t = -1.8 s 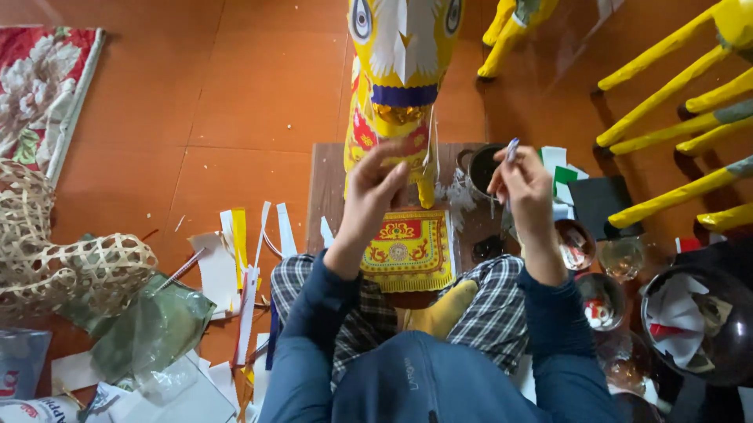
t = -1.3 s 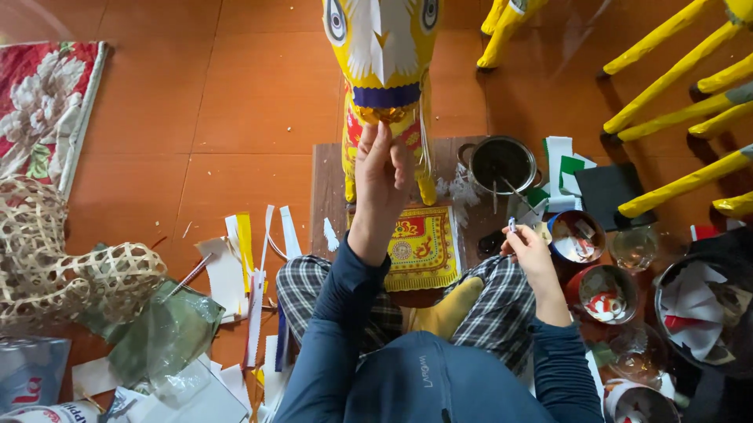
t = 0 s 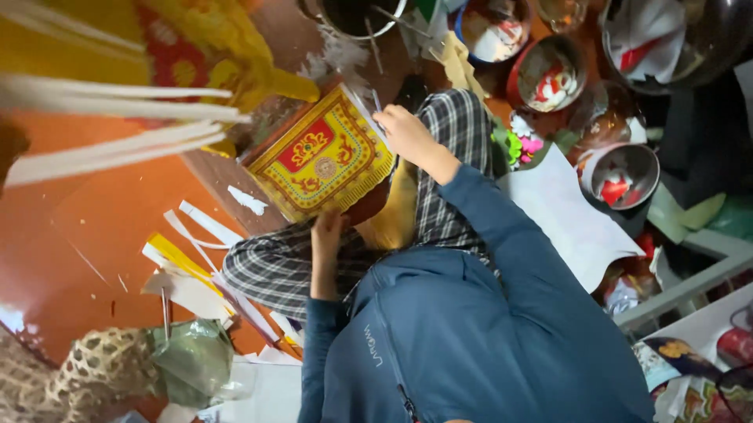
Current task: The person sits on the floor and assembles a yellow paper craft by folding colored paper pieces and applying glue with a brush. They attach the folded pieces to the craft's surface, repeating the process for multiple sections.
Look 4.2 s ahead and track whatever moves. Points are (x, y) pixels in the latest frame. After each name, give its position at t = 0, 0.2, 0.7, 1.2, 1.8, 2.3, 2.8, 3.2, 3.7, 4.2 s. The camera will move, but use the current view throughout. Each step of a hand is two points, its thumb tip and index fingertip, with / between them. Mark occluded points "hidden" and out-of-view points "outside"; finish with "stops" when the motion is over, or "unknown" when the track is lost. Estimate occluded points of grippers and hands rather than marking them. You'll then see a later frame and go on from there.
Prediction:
yellow folded paper piece: hidden hidden hidden hidden hidden hidden outside outside (250, 331) (308, 211)
left hand: (337, 212)/(333, 204) (340, 218)/(338, 211) (263, 267)/(253, 262) (267, 349)/(251, 349) outside outside outside outside (237, 339)/(211, 345) (287, 241)/(279, 228)
right hand: (385, 126)/(373, 117) (386, 91)/(383, 86) (368, 137)/(373, 136) (356, 153)/(376, 153) (375, 118)/(390, 122) (383, 110)/(401, 114) (383, 99)/(399, 103) (384, 105)/(399, 107) (337, 232)/(317, 227) (317, 205)/(312, 199)

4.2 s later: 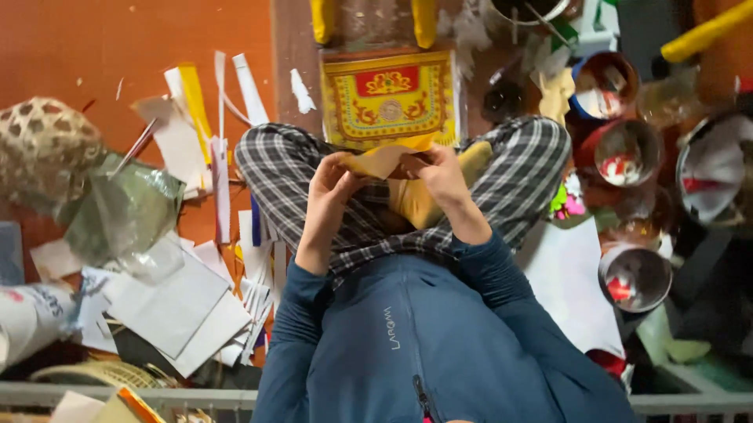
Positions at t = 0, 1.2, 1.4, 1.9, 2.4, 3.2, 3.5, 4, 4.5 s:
yellow folded paper piece: (386, 159) (371, 144) (362, 148) (346, 164) (354, 178) (368, 222) (367, 212) (375, 212) (377, 211)
left hand: (352, 172)/(349, 156) (366, 174)/(352, 169) (360, 174)/(345, 172) (343, 184)/(334, 181) (349, 190)/(343, 184) (351, 210)/(360, 197) (370, 200)/(372, 198) (373, 195)/(375, 188) (373, 192)/(376, 188)
right hand: (396, 159)/(396, 150) (400, 155)/(408, 172) (392, 159)/(394, 172) (388, 170)/(393, 161) (395, 173)/(398, 166) (400, 190)/(395, 197) (399, 180)/(381, 170) (381, 184)/(382, 179) (393, 167)/(383, 170)

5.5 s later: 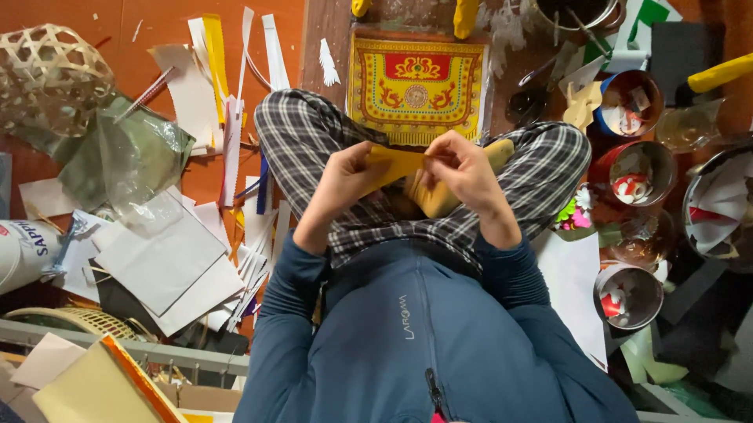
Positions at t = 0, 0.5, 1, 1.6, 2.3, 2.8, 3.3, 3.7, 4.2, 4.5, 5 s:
yellow folded paper piece: (392, 166) (396, 198) (421, 157) (423, 164) (418, 177) (434, 174) (436, 139) (449, 127) (440, 142) (443, 149) (434, 150)
left hand: (387, 168)/(385, 161) (383, 205)/(413, 172) (421, 178)/(422, 181) (419, 173)/(419, 188) (419, 175)/(419, 167) (410, 178)/(410, 176) (421, 154)/(423, 145) (432, 145)/(437, 134) (423, 144)/(424, 127) (426, 154)/(436, 138) (411, 144)/(420, 147)
right hand: (424, 163)/(425, 156) (429, 182)/(420, 193) (415, 162)/(415, 156) (425, 151)/(427, 155) (425, 160)/(426, 162) (451, 143)/(451, 156) (464, 151)/(470, 117) (438, 167)/(451, 133) (458, 160)/(444, 143) (449, 158)/(446, 155) (462, 153)/(464, 147)

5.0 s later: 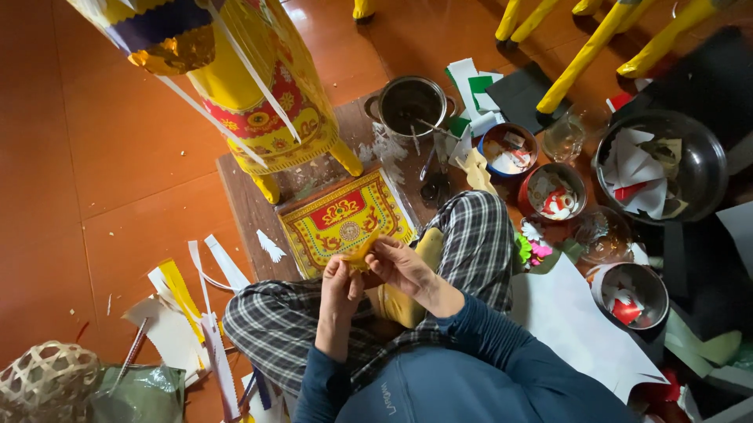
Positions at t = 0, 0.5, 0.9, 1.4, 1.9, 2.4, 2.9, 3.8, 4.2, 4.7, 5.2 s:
small metal stapler: hidden hidden hidden hidden hidden hidden hidden hidden hidden (487, 150) (448, 207)
yellow folded paper piece: (359, 255) (364, 268) (361, 271) (358, 256) (360, 260) (373, 238) (376, 240) (378, 245) (382, 246) (381, 241) (380, 220)
left hand: (339, 261)/(347, 258) (353, 267)/(355, 265) (362, 269)/(358, 258) (361, 272)/(355, 246) (363, 282)/(358, 248) (364, 264)/(367, 267) (368, 257)/(371, 260) (373, 255)/(373, 261) (376, 257)/(377, 264) (376, 252)/(375, 258) (373, 238)/(373, 242)
right hand: (380, 244)/(378, 240) (370, 261)/(367, 256) (361, 272)/(364, 268) (370, 276)/(363, 276) (368, 282)/(364, 280) (376, 256)/(377, 247) (397, 226)/(398, 221) (472, 150)/(474, 153) (465, 165)/(481, 156) (483, 151)/(501, 138) (455, 192)/(446, 186)

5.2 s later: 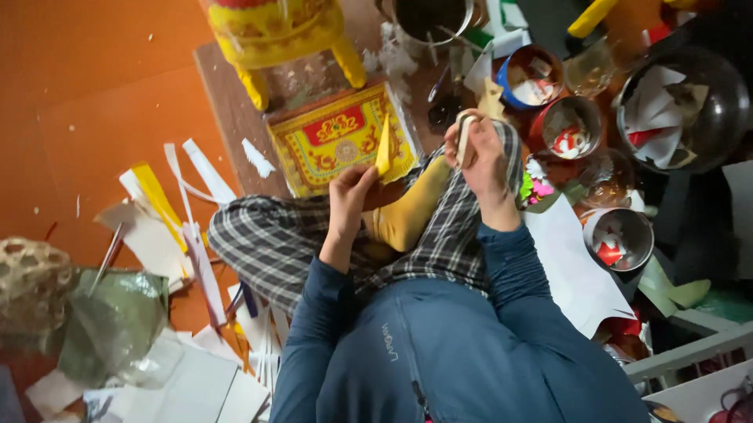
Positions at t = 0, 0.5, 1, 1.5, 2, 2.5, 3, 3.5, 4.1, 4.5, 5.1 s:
small metal stapler: (465, 140) (394, 186) (398, 178) (380, 171) (368, 145) (359, 124) (397, 121) (373, 131) (382, 116) (387, 119) (384, 123)
yellow folded paper piece: (384, 148) (400, 168) (402, 163) (370, 166) hidden hidden hidden hidden hidden hidden hidden
left hand: (374, 169)/(373, 172) (375, 178)/(377, 172) (372, 182)/(375, 176) (361, 182)/(361, 182) (247, 260)/(246, 253) (214, 398)/(211, 396) outside (304, 241)/(298, 230) (355, 145)/(363, 139) (356, 156)/(363, 149) outside
right hand: (476, 123)/(464, 115) (388, 195)/(390, 174) (384, 179)/(388, 176) (368, 179)/(371, 163) (370, 120)/(376, 123) (354, 132)/(347, 117) (383, 124)/(389, 119) (388, 128)/(394, 120) (370, 124)/(375, 115) (374, 126)/(378, 117) (375, 132)/(376, 122)

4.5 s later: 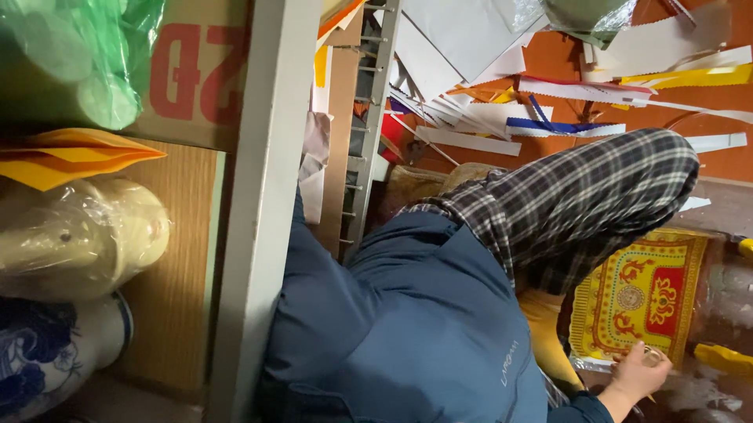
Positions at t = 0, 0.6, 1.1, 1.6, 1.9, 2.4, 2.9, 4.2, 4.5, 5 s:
small metal stapler: (651, 355) (651, 354) (639, 332) (605, 307) (600, 324) (577, 320) hidden hidden hidden (620, 375)
yellow folded paper piece: hidden hidden (461, 94) (609, 244) (606, 280) (580, 282) (569, 278) (594, 270) (616, 289) (638, 300)
left hand: (640, 323)/(647, 334) (423, 128)/(419, 133) (469, 67)/(468, 72) (611, 229)/(607, 231) (609, 258)/(604, 262) (591, 266)/(586, 265) (561, 259)/(569, 253) (578, 253)/(591, 251) (597, 266)/(614, 266) (624, 282)/(633, 283)
right hand: (645, 336)/(656, 345) (642, 338)/(654, 344) (637, 309)/(640, 315) (607, 274)/(618, 277) (600, 295)/(628, 304) (579, 298)/(597, 293) (569, 295)/(564, 299) (590, 304)/(600, 306) (610, 322)/(622, 327) (638, 341)/(646, 344)

